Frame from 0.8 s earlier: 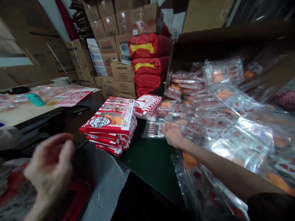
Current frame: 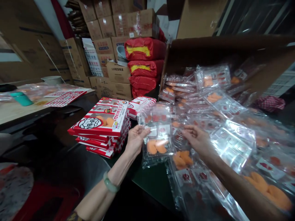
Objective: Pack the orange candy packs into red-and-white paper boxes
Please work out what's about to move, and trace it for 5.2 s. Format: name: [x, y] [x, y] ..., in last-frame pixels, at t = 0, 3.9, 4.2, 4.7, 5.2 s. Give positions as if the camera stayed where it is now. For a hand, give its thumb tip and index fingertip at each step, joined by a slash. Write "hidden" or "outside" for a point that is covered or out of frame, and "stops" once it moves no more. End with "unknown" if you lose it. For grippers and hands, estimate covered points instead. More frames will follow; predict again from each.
red-and-white paper box: [142, 103] hidden hidden [198, 150] [173, 137]

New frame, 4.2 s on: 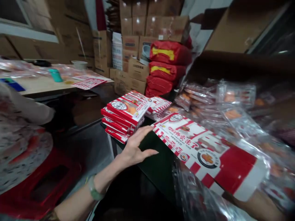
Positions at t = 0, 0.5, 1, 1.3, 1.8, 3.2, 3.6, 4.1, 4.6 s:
red-and-white paper box: hidden [205, 161] [190, 142] [188, 141] [193, 147] [169, 133] [167, 132] [165, 140] [166, 142]
left hand: [155, 153]/[154, 128] [169, 166]/[182, 138] [171, 145]/[179, 134] [164, 142]/[176, 135] [169, 144]/[180, 139] [166, 129]/[166, 122] [160, 120]/[159, 114] [156, 124]/[155, 118] [158, 135]/[160, 119]

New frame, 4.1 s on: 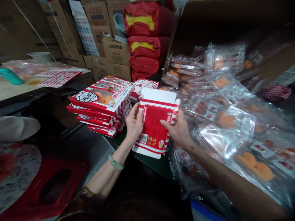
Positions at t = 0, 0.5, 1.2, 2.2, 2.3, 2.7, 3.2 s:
red-and-white paper box: [155, 125] [156, 126] [158, 135] [155, 140] [155, 140] [155, 140] [152, 141]
left hand: [142, 110]/[140, 103] [145, 122]/[144, 103] [143, 131]/[145, 115] [138, 123]/[138, 119] [139, 124]/[143, 121] [150, 120]/[145, 116] [140, 119]/[144, 123]
right hand: [161, 122]/[168, 110] [162, 135]/[166, 126] [171, 137]/[182, 121] [183, 142]/[177, 133] [179, 138]/[182, 137] [168, 129]/[165, 128] [172, 133]/[163, 127]

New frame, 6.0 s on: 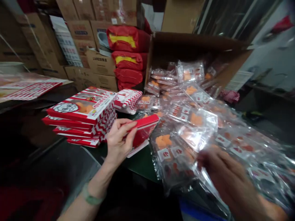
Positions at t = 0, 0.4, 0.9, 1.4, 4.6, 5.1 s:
red-and-white paper box: [142, 132] [139, 130] [129, 121] [144, 147] [139, 150] [141, 136]
clear pack of orange candy: [192, 117] [192, 117] [192, 117] [192, 117] [184, 132] [178, 114]
left hand: [134, 128]/[136, 124] [137, 134]/[140, 131] [101, 117]/[99, 117] [142, 139]/[137, 126] [133, 128]/[134, 130] [130, 123]/[132, 123]

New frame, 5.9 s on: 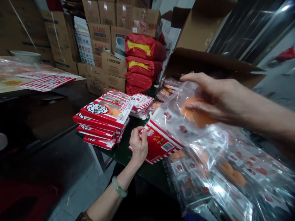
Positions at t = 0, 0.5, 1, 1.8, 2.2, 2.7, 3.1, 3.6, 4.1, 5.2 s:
red-and-white paper box: [157, 143] [156, 143] [153, 145] [151, 145] [151, 146] [157, 146] [154, 146] [157, 147] [157, 139] [161, 142]
clear pack of orange candy: [187, 117] [179, 115] [167, 117] [154, 121] [159, 119] [162, 116] [164, 117] [152, 127] hidden [164, 132]
left hand: [143, 130]/[143, 131] [142, 132]/[141, 130] [147, 123]/[146, 121] [142, 126]/[142, 122] [141, 129]/[132, 117] [149, 134]/[152, 133] [171, 147]/[166, 144] [160, 141]/[145, 122] [160, 137]/[144, 119] [147, 131]/[147, 129]
right hand: [187, 104]/[181, 80] [182, 105]/[169, 87] [169, 113]/[157, 88] [151, 115]/[145, 106] [153, 108]/[145, 100] [157, 106]/[154, 100] [157, 109]/[157, 104] [156, 132]/[156, 130] [163, 139]/[148, 132] [180, 140]/[186, 133]

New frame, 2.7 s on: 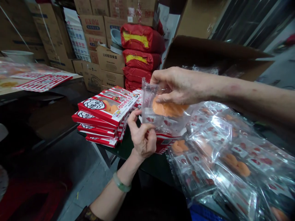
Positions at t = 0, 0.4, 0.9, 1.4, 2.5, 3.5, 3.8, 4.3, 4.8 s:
red-and-white paper box: [161, 141] [158, 141] [161, 142] [161, 135] [165, 137] [165, 137] [165, 137] [169, 138] [170, 140]
clear pack of orange candy: [166, 110] [168, 112] [155, 122] hidden [167, 127] [168, 128] [168, 127] [171, 129] hidden
left hand: [153, 130]/[155, 128] [176, 142]/[170, 139] [163, 136]/[147, 117] [164, 132]/[146, 115] [150, 126]/[150, 125] [152, 122]/[151, 123] [148, 120]/[151, 123] [153, 125]/[157, 126] [155, 125]/[158, 128]
right hand: [160, 100]/[157, 93] [160, 103]/[159, 97] [160, 127]/[160, 125] [167, 134]/[151, 127] [184, 134]/[191, 127] [182, 134]/[181, 135] [179, 138]/[179, 129] [187, 137]/[185, 130] [189, 134]/[184, 133]

